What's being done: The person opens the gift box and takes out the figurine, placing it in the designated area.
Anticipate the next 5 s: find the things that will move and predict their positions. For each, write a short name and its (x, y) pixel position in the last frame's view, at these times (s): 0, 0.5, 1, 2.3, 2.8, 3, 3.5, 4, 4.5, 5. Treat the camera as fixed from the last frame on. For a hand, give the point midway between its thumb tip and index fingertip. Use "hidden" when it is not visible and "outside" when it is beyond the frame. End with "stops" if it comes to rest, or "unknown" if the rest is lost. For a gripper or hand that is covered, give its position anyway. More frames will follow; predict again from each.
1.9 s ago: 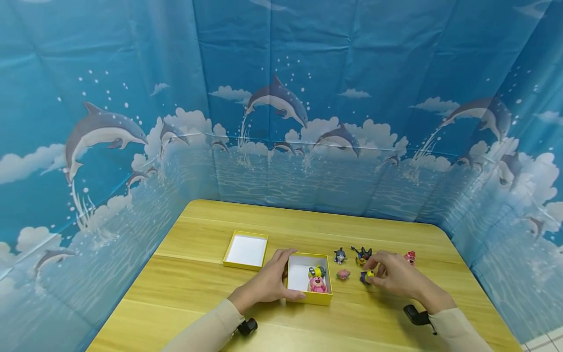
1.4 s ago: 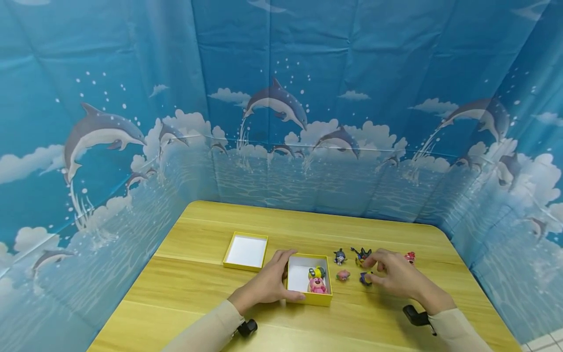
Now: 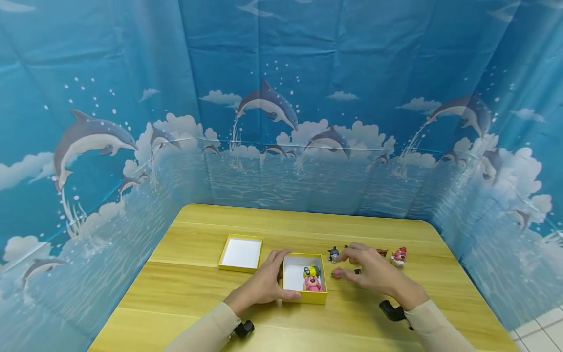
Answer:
pink bear figurine on a base: (311, 284) (311, 284) (311, 284) (295, 280) (294, 280) (295, 278) (295, 278) (295, 277) (296, 275) (302, 271)
right hand: (346, 269) (332, 267) (319, 273) (300, 276) (300, 278) (301, 280) (300, 283) (300, 282) (300, 277) (307, 269)

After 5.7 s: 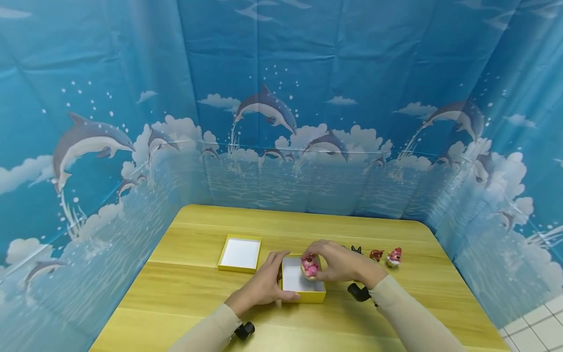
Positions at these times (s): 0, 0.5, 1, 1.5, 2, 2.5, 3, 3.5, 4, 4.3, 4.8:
pink bear figurine on a base: (311, 268) (317, 268) (324, 268) (330, 267) (339, 267) (353, 266) (361, 266) (368, 267) (375, 267) (378, 268) (379, 272)
right hand: (315, 267) (322, 267) (329, 267) (334, 267) (344, 265) (356, 265) (366, 266) (372, 266) (378, 267) (381, 269) (383, 271)

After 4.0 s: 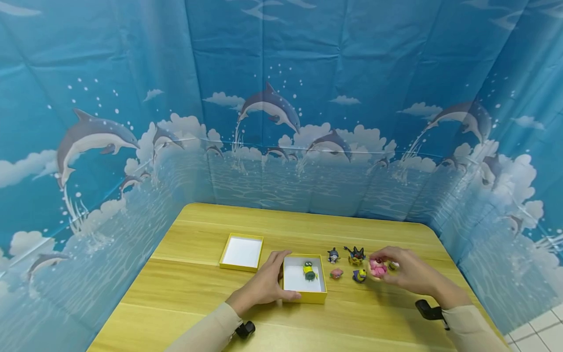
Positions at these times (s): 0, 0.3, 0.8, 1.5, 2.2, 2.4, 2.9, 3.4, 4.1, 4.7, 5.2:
pink bear figurine on a base: (378, 269) (381, 270) (382, 273) (383, 277) stops
right hand: (381, 269) (384, 271) (386, 273) (387, 276) (388, 283) (387, 282) (389, 280) (386, 273) (357, 265) (332, 264) (320, 267)

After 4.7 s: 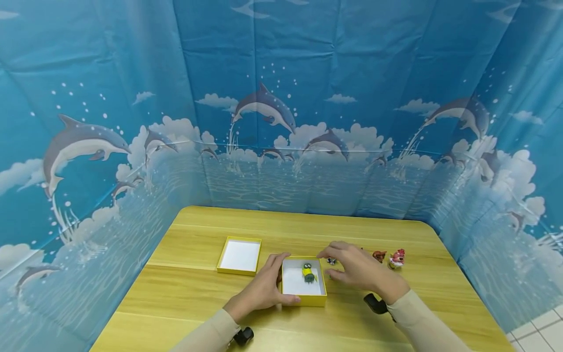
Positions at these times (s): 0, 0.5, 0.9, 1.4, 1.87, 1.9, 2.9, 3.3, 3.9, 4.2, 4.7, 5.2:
yellow minion figurine with green skirt: (308, 273) (308, 273) (307, 272) (305, 274) (301, 275) (301, 275) (297, 277) stops
right hand: (331, 266) (319, 269) (315, 272) (310, 273) (308, 272) (308, 272) (302, 280) stops

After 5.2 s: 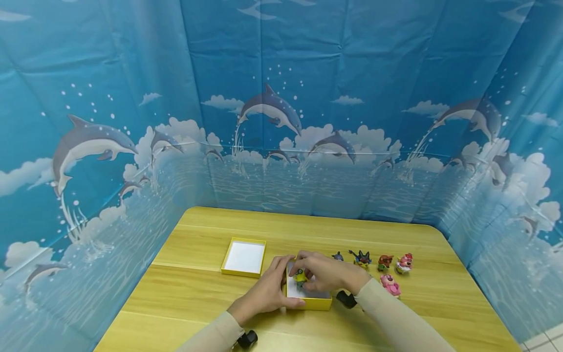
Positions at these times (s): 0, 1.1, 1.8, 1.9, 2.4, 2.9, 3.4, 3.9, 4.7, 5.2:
yellow minion figurine with green skirt: (301, 279) (310, 269) (320, 268) (321, 267) (330, 264) (341, 263) (357, 263) (371, 264) (390, 263) (402, 266)
right hand: (305, 282) (311, 273) (320, 269) (322, 267) (331, 264) (344, 264) (359, 264) (372, 265) (391, 264) (403, 265)

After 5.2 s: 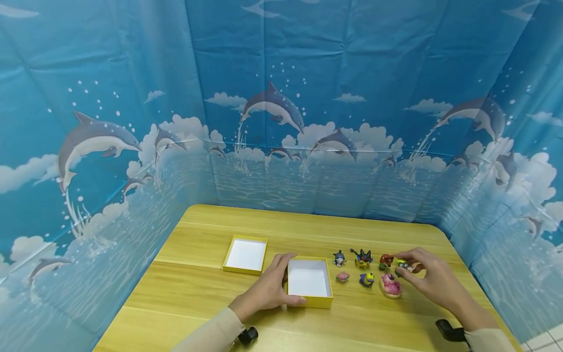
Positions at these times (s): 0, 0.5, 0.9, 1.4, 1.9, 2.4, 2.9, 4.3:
yellow minion figurine with green skirt: (403, 265) (412, 270) (414, 277) (413, 282) stops
right hand: (404, 264) (413, 269) (417, 275) (416, 282) stops

